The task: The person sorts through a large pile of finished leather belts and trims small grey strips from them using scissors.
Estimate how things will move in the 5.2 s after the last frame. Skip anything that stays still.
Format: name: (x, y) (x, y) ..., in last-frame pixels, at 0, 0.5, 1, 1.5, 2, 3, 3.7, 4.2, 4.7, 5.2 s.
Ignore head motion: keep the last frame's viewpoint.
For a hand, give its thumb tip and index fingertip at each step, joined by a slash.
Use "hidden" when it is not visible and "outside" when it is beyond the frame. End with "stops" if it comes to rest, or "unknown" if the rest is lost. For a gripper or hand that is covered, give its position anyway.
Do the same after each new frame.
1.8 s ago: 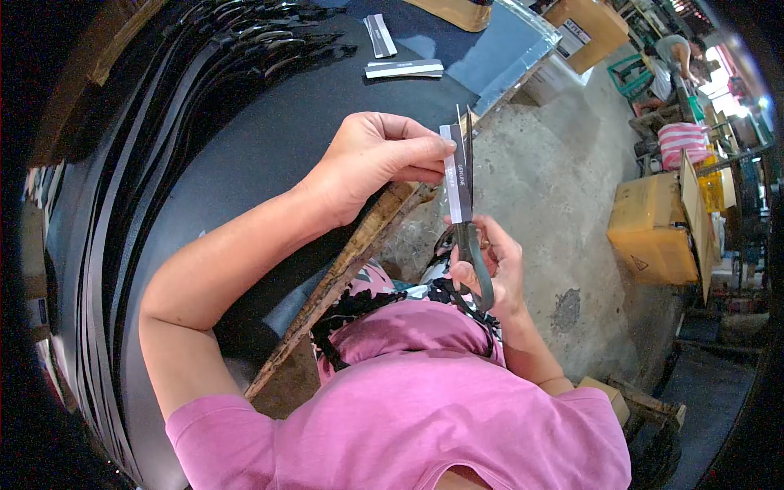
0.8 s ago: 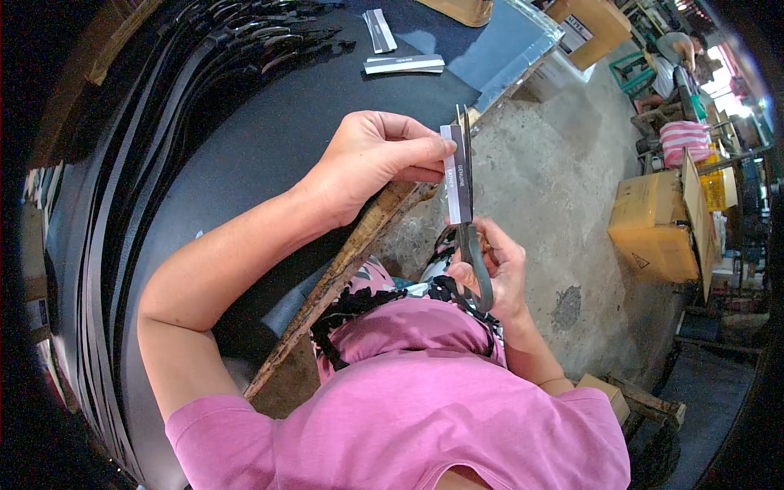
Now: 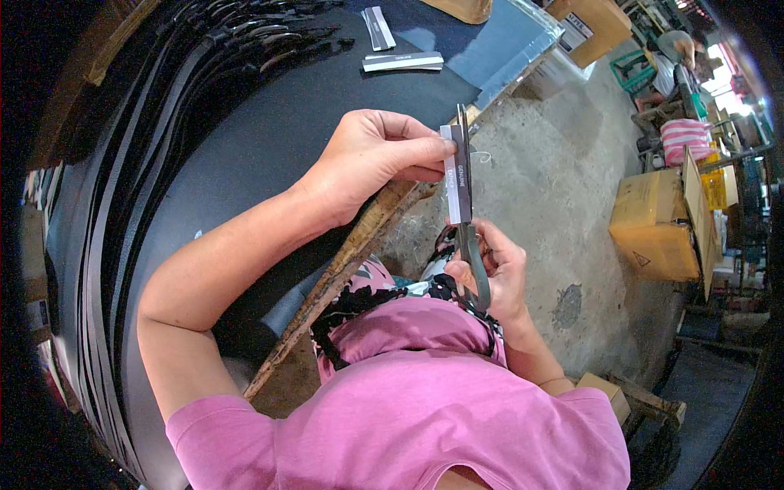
black-handled scissors: (467, 220) (466, 221) (471, 219) (469, 221) (470, 234) (478, 240) (473, 239) (471, 239) (468, 237) (499, 224)
grey and white label strip: hidden (458, 185) (462, 191) (462, 195) (467, 208) (430, 211) (418, 222) (416, 224) (416, 225) (388, 27)
right hand: (441, 269)/(455, 224) (441, 270)/(454, 229) (442, 267)/(456, 223) (440, 269)/(454, 227) (436, 277)/(452, 241) (456, 304)/(462, 248) (454, 306)/(459, 252) (451, 305)/(460, 256) (448, 299)/(458, 259) (481, 267)/(483, 241)

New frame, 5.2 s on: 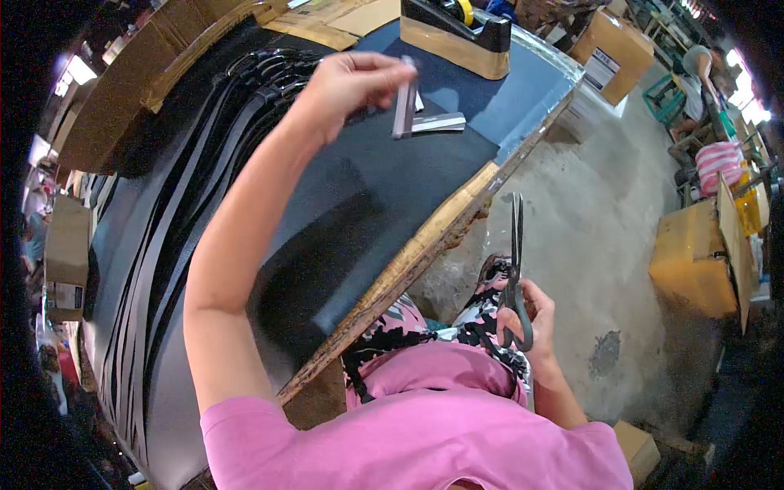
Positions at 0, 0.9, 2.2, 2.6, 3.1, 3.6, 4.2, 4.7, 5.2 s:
black-handled scissors: (514, 272) (516, 262) (521, 260) (523, 260) (523, 261) (519, 260) (517, 259) (520, 252) (501, 235)
grey and white label strip: (405, 98) (416, 76) stops
grey and white label strip: hidden hidden hidden hidden (424, 150) (423, 152) (419, 147) (485, 157) (466, 163)
left hand: (410, 73)/(409, 76) (437, 128)/(435, 107) (441, 158)/(427, 137) (436, 160)/(426, 139) (427, 146)/(420, 135) (434, 159)/(424, 138) (432, 144)/(421, 138) (476, 154)/(481, 154) (463, 156)/(483, 162)
right hand: (496, 311)/(501, 288) (494, 301)/(506, 274) (493, 296)/(508, 264) (496, 297)/(512, 265) (497, 298)/(511, 266) (493, 298)/(509, 265) (492, 298)/(508, 265) (488, 295)/(501, 251) (463, 274)/(484, 233)

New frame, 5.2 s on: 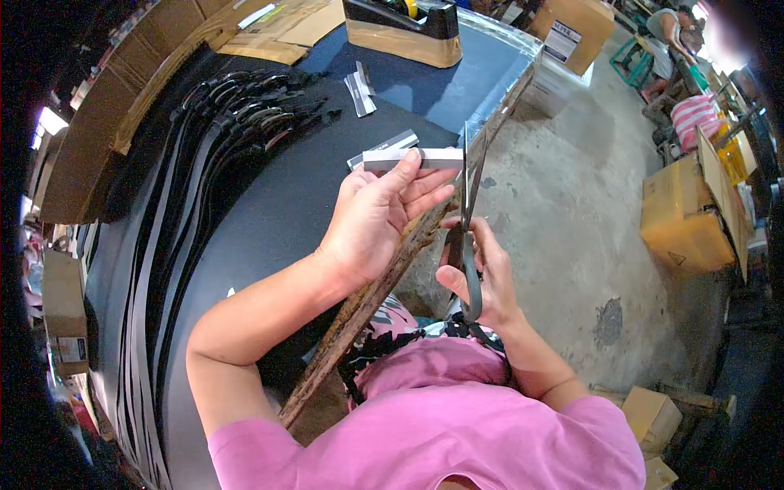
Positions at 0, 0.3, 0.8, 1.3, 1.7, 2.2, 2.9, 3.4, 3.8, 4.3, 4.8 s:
black-handled scissors: (467, 227) (465, 223) (467, 224) (470, 222) (471, 224) (477, 233) (504, 239) (498, 239) (502, 241) (506, 240) (496, 237)
grey and white label strip: (414, 159) (419, 167) (424, 176) (425, 177) (425, 178) (435, 188) (361, 88) stops
left hand: (411, 152)/(435, 154) (417, 159)/(436, 158) (425, 168)/(442, 167) (427, 168)/(446, 168) (428, 167)/(445, 170) (439, 178)/(454, 180) (372, 82)/(357, 53) (394, 155)/(382, 137) (392, 148)/(381, 133) (393, 125)/(385, 129) (399, 145)/(392, 141)
right hand: (431, 273)/(450, 227) (429, 269)/(450, 227) (432, 268)/(452, 228) (435, 265)/(455, 228) (437, 264)/(458, 233) (448, 270)/(461, 247) (480, 274)/(488, 252) (476, 273)/(485, 249) (477, 276)/(488, 250) (481, 275)/(490, 249) (471, 275)/(482, 248)

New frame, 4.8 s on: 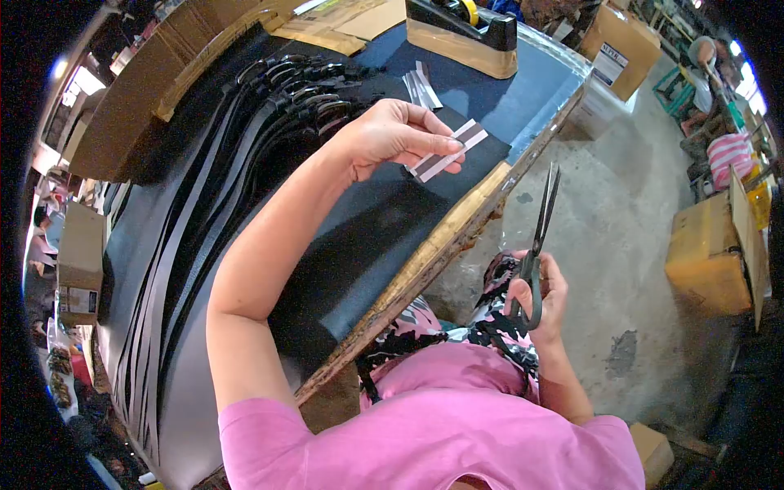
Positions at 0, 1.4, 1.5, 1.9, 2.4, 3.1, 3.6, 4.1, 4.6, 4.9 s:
black-handled scissors: (535, 250) (505, 251) (506, 250) (506, 249) (506, 249) (509, 256) (529, 254) (531, 249) (530, 253) (517, 255)
grey and white label strip: (452, 156) (460, 210) (461, 211) (462, 214) (462, 216) (465, 221) (424, 91) stops
grey and white label strip: (445, 145) (451, 176) (452, 176) (454, 179) (455, 178) (457, 180) (398, 61) (440, 123) (448, 163) (456, 193)
left hand: (458, 147)/(450, 143) (477, 206)/(472, 199) (478, 206)/(473, 199) (478, 211)/(473, 202) (476, 213)/(471, 203) (478, 214)/(474, 206) (433, 62)/(421, 68) (447, 100)/(474, 117) (471, 136)/(492, 166) (488, 182)/(496, 204)
right hand: (508, 283)/(520, 258) (480, 299)/(492, 262) (479, 297)/(492, 262) (478, 295)/(492, 261) (479, 295)/(492, 262) (480, 293)/(494, 270) (504, 291)/(515, 269) (504, 287)/(518, 262) (495, 296)/(513, 258) (488, 302)/(503, 262)

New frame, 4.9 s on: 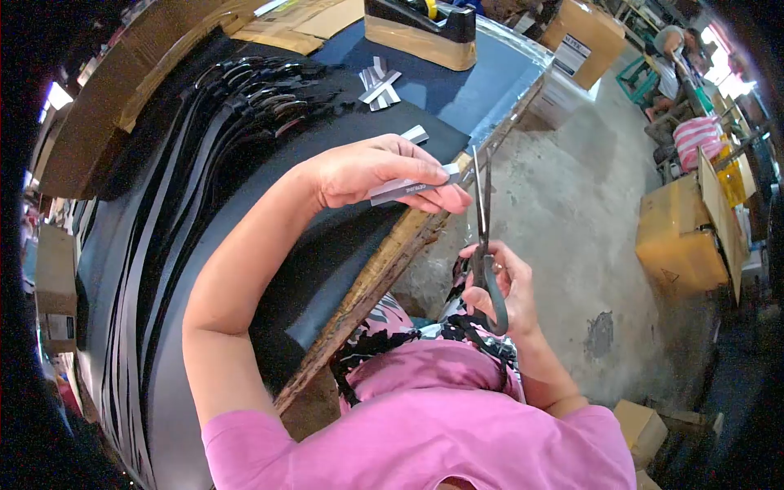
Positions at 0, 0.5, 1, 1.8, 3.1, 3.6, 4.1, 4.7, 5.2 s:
black-handled scissors: (483, 245) (478, 242) (476, 241) (475, 241) (506, 247) (512, 245) (502, 252) (490, 247) (478, 250)
grey and white label strip: (414, 185) (429, 204) (429, 204) (429, 206) (379, 67) (376, 84) stops
grey and white label strip: (410, 136) (410, 136) (410, 136) (410, 136) (410, 136) (410, 136) (410, 139) (424, 164) (388, 191)
left hand: (447, 173)/(457, 195) (463, 196)/(467, 216) (463, 198)/(465, 218) (463, 200)/(466, 218) (401, 72)/(392, 64) (404, 159)/(392, 139) (398, 152)/(390, 139) (419, 165)/(418, 162) (421, 179)/(420, 183)
right hand: (457, 294)/(469, 253) (451, 295)/(462, 257) (449, 293)/(463, 257) (449, 290)/(463, 257) (480, 283)/(491, 263) (487, 278)/(499, 257) (475, 288)/(488, 266) (461, 289)/(474, 258) (454, 294)/(461, 261)

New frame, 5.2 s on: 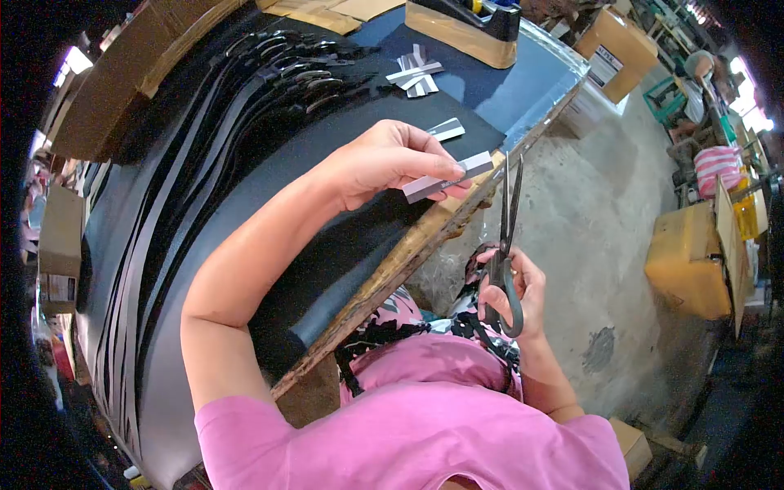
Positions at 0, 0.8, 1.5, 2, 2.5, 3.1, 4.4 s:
grey and white label strip: (448, 178) (450, 206) (451, 209) (450, 210) (450, 211) (432, 83) (418, 70)
left hand: (460, 171)/(456, 175) (464, 203)/(456, 201) (465, 208)/(458, 205) (464, 212)/(454, 202) (464, 214)/(454, 201) (440, 89)/(434, 89) (428, 144)/(419, 132)
right hand: (477, 291)/(485, 259) (463, 301)/(478, 265) (463, 301)/(478, 263) (463, 299)/(479, 266) (462, 295)/(478, 265) (485, 284)/(499, 262) (518, 275)/(496, 273)

